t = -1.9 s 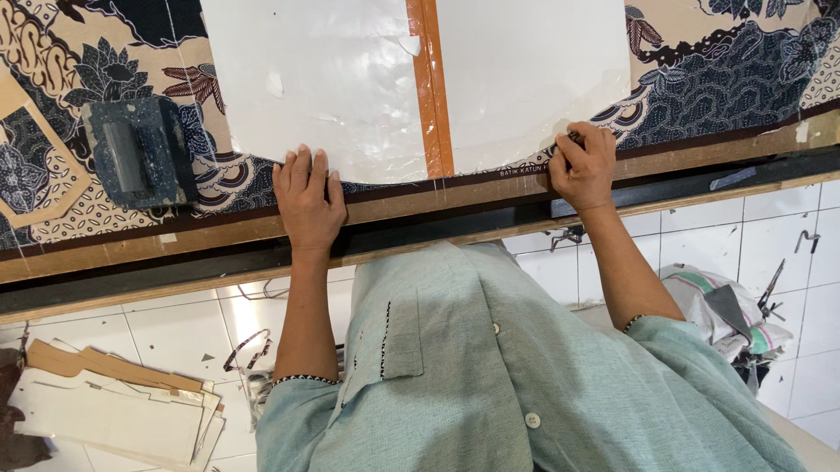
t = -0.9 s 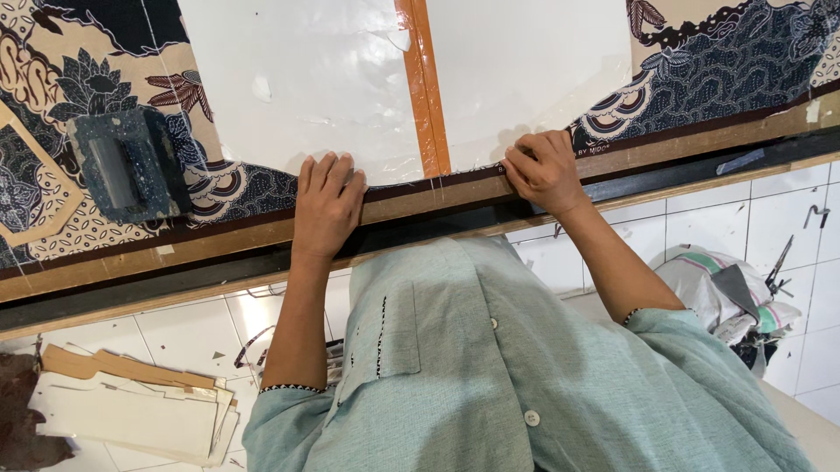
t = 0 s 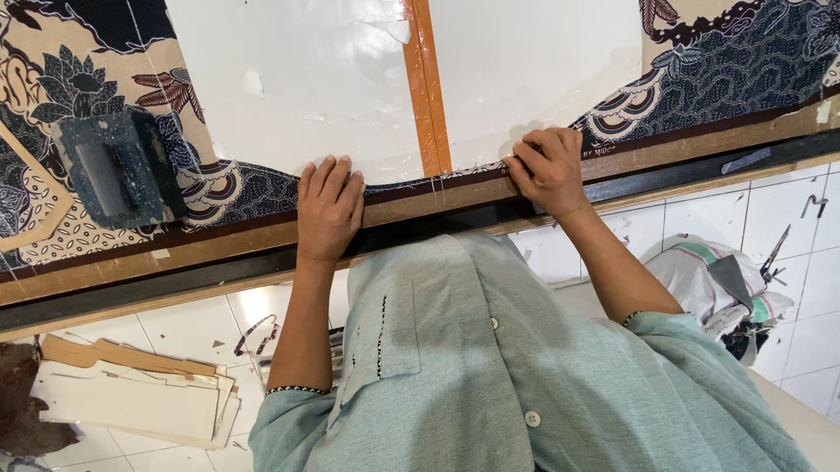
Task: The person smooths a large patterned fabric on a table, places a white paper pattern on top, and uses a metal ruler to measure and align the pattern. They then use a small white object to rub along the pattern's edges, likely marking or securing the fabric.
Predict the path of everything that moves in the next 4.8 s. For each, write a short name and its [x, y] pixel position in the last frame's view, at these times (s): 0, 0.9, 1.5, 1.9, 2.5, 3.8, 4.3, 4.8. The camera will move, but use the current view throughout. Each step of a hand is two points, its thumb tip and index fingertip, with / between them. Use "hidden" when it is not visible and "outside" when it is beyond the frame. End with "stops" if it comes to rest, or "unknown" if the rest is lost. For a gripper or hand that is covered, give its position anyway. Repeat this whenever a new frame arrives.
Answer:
small white tailor's chalk: hidden hidden hidden hidden hidden [477, 208] [264, 354] hidden
left hand: [362, 185]/[358, 174] [355, 181]/[355, 167] [370, 199]/[371, 188] [374, 206]/[375, 190] [376, 194]/[372, 173] [334, 317]/[330, 308] [266, 357]/[263, 350] [146, 372]/[150, 361]
right hand: [507, 159]/[515, 149] [505, 156]/[515, 146] [522, 169]/[531, 160] [533, 171]/[537, 160] [532, 165]/[536, 158] [462, 226]/[465, 220] [251, 356]/[253, 356] [147, 367]/[149, 366]

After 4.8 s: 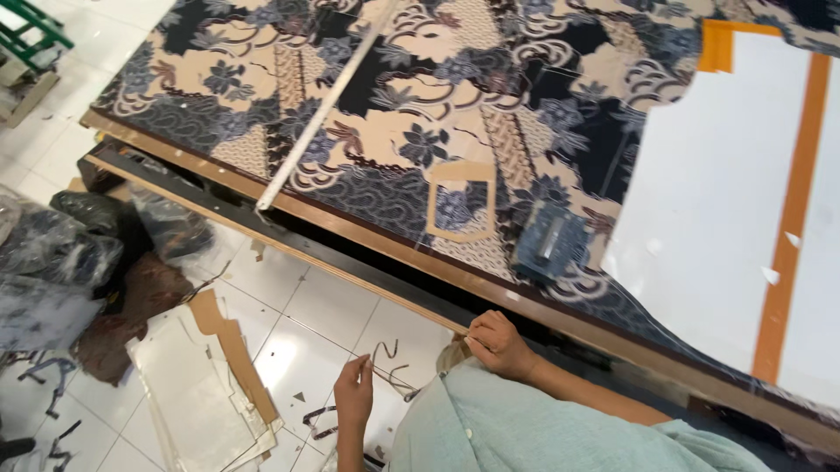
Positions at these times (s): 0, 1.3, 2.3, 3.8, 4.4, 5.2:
long metal ruler: [333, 92] [343, 87] [415, 106] [599, 275] [682, 394] [716, 468]
small white tailor's chalk: hidden [414, 262] [392, 229] hidden hidden hidden
left hand: [366, 362]/[366, 357] [293, 225]/[294, 231] [392, 227]/[393, 239] [503, 430]/[506, 424] [530, 394]/[533, 395] [633, 329]/[654, 328]
right hand: [468, 341]/[470, 342] [411, 263]/[413, 268] [412, 183]/[414, 188] [529, 361]/[563, 335] outside outside

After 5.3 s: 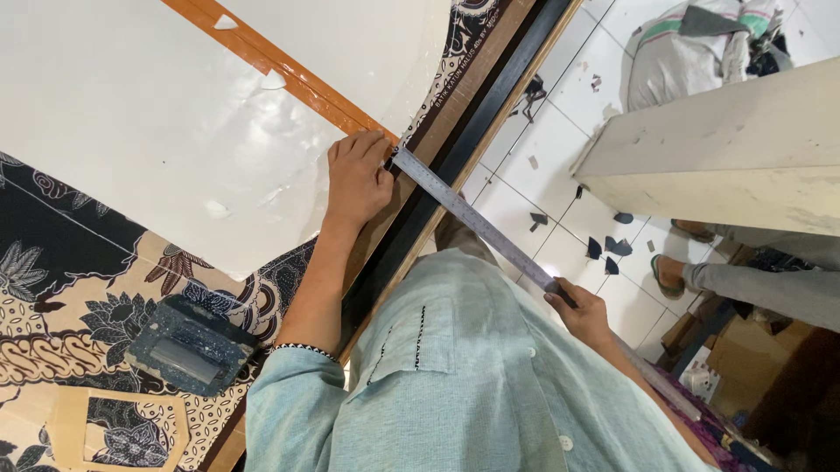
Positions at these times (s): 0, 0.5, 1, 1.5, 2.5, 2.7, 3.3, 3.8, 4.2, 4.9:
long metal ruler: [543, 281] [550, 278] [554, 275] [554, 277] [553, 281] [552, 281] [552, 283] [556, 286] stops
left hand: [382, 171]/[386, 141] [400, 181]/[388, 153] [403, 181]/[390, 155] [406, 185]/[391, 159] [406, 188]/[391, 162] [406, 188]/[391, 162] [404, 188]/[390, 163] [398, 188]/[389, 166] [385, 182]/[389, 164] [387, 180]/[386, 163]
right hand: [547, 296]/[555, 278] [551, 292]/[558, 273] [558, 292]/[563, 272] [557, 294]/[561, 275] [555, 299]/[560, 280] [555, 299]/[559, 279] [554, 300]/[557, 284] [558, 303]/[562, 285] stops

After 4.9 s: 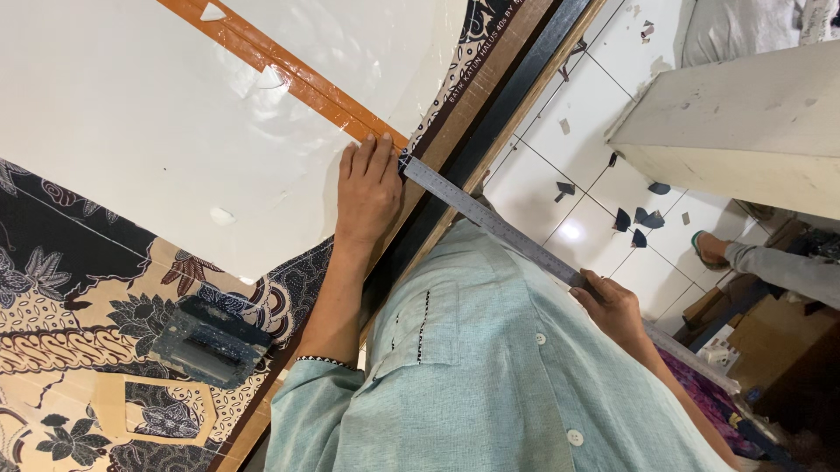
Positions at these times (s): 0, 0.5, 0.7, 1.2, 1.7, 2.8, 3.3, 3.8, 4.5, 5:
left hand: [393, 167]/[392, 149] [392, 164]/[390, 147] [393, 163]/[391, 146] [394, 168]/[394, 147] [404, 169]/[399, 151] [403, 170]/[397, 155] [413, 171]/[397, 153] [412, 169]/[396, 152] [412, 170]/[397, 154] [405, 170]/[398, 155]

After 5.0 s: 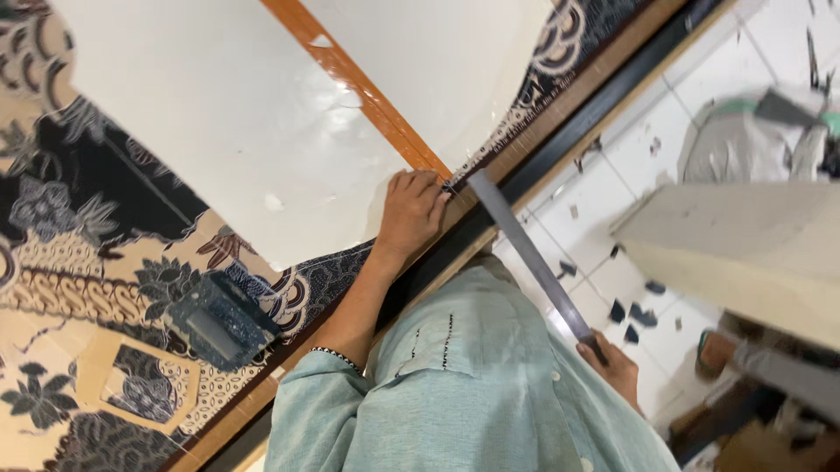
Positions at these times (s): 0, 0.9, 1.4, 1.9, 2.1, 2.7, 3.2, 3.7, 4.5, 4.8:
long metal ruler: [577, 328] [484, 243] [349, 355] [212, 378] [180, 366] [91, 331] [146, 315] [269, 391] [294, 412] [294, 406]
small white tailor's chalk: hidden [393, 330] [281, 440] outside outside [103, 457] hidden hidden hidden hidden
left hand: [446, 197]/[442, 185] [405, 327]/[406, 320] [286, 442]/[288, 423] outside outside [99, 454]/[101, 445] [30, 430]/[21, 424] [38, 412]/[29, 408] [53, 408]/[48, 406] [73, 410]/[70, 405]
right hand: [579, 348]/[589, 332] [516, 291]/[516, 275] [384, 378]/[381, 353] [266, 408]/[271, 387] [231, 398]/[234, 371] [161, 370]/[169, 351] [196, 382]/[204, 364] [270, 428]/[279, 418] [287, 436]/[304, 423] [289, 434]/[308, 420]

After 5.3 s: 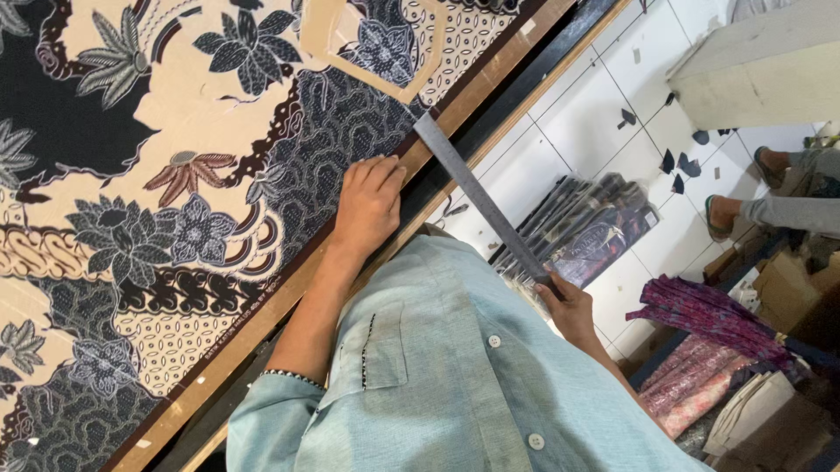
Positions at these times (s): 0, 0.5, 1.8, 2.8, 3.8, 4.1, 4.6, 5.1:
long metal ruler: [535, 269] [535, 265] [530, 279] stops
right hand: [539, 288]/[547, 274] [542, 288]/[550, 276] [537, 300]/[547, 284] stops

